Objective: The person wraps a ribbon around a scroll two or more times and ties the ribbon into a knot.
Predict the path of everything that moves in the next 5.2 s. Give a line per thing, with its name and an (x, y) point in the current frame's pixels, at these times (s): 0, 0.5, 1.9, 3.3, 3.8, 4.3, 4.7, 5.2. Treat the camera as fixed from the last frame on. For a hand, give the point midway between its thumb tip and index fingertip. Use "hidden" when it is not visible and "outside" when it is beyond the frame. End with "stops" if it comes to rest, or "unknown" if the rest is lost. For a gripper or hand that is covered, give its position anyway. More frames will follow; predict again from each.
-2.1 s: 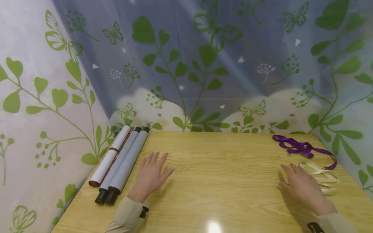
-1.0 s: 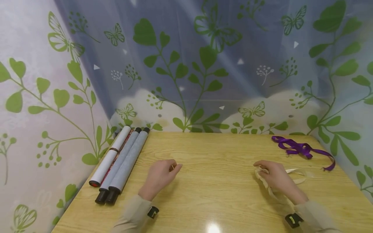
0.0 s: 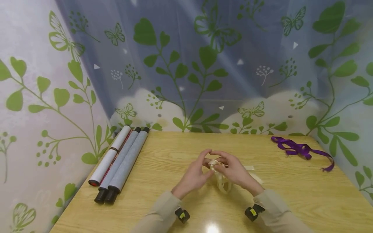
cream satin ribbon: (222, 176) (217, 169) (223, 165) (215, 175) (215, 176) (215, 173) stops
left hand: (212, 158) (198, 152) (172, 150) (159, 164) (165, 173) (160, 169) (159, 166) (154, 164)
right hand: (211, 157) (219, 153) (248, 160) (269, 168) (258, 175) (267, 173) (269, 175) (271, 175)

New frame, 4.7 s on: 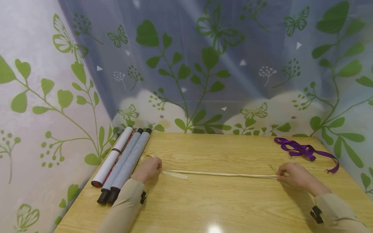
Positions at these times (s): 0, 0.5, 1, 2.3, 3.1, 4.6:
left hand: (161, 167) (156, 165) (156, 165) (145, 161) (131, 168) (131, 159)
right hand: (273, 176) (275, 176) (278, 177) (266, 160) (265, 161) (259, 159)

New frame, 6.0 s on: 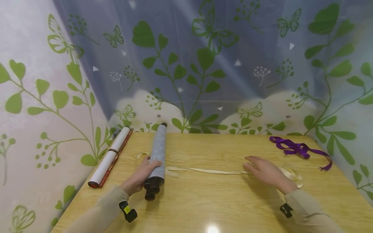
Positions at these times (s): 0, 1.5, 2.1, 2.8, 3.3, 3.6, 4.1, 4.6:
blue-grey double-rolled scroll: (157, 159) (194, 162) (205, 162) (214, 165) (215, 166) stops
left hand: (158, 156) (192, 160) (205, 159) (213, 163) (214, 164) (217, 166) stops
right hand: (242, 158) (213, 164) (212, 154) (217, 153) (219, 153) (221, 154) stops

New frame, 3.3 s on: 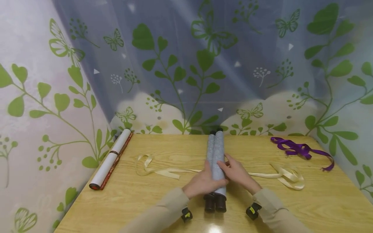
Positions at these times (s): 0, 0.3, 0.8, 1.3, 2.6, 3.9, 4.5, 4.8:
cream satin ribbon: (256, 175) (256, 175) (256, 175) (256, 175) (231, 172) (229, 165) (230, 162) (229, 160)
left hand: (214, 165) (217, 167) (220, 168) (220, 167) (202, 168) (198, 161) (205, 153) (209, 150)
right hand: (219, 154) (221, 155) (222, 156) (222, 157) (230, 169) (228, 162) (231, 157) (227, 152)

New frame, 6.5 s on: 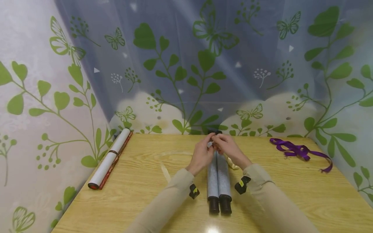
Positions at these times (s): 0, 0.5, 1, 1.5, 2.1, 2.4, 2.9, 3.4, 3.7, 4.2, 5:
left hand: (213, 137) (208, 134) (213, 142) (214, 146) (215, 150) (212, 149) (210, 144) (205, 145) (202, 141) (197, 137) (192, 131)
right hand: (212, 139) (216, 136) (216, 135) (216, 139) (216, 137) (216, 138) (214, 138) (217, 135) (219, 133) (225, 132) (247, 126)

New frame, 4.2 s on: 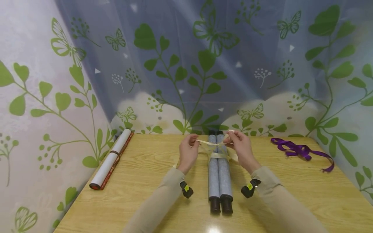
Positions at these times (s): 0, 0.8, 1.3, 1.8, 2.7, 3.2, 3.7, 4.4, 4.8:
cream satin ribbon: (217, 150) (218, 149) (217, 148) (218, 158) stops
left hand: (198, 137) (192, 131) (186, 136) (172, 138) (156, 140) (152, 137) (170, 145) (194, 159) (181, 147)
right hand: (226, 132) (248, 126) (269, 125) (282, 125) (282, 132) (280, 136) (267, 140) (228, 156) (228, 158)

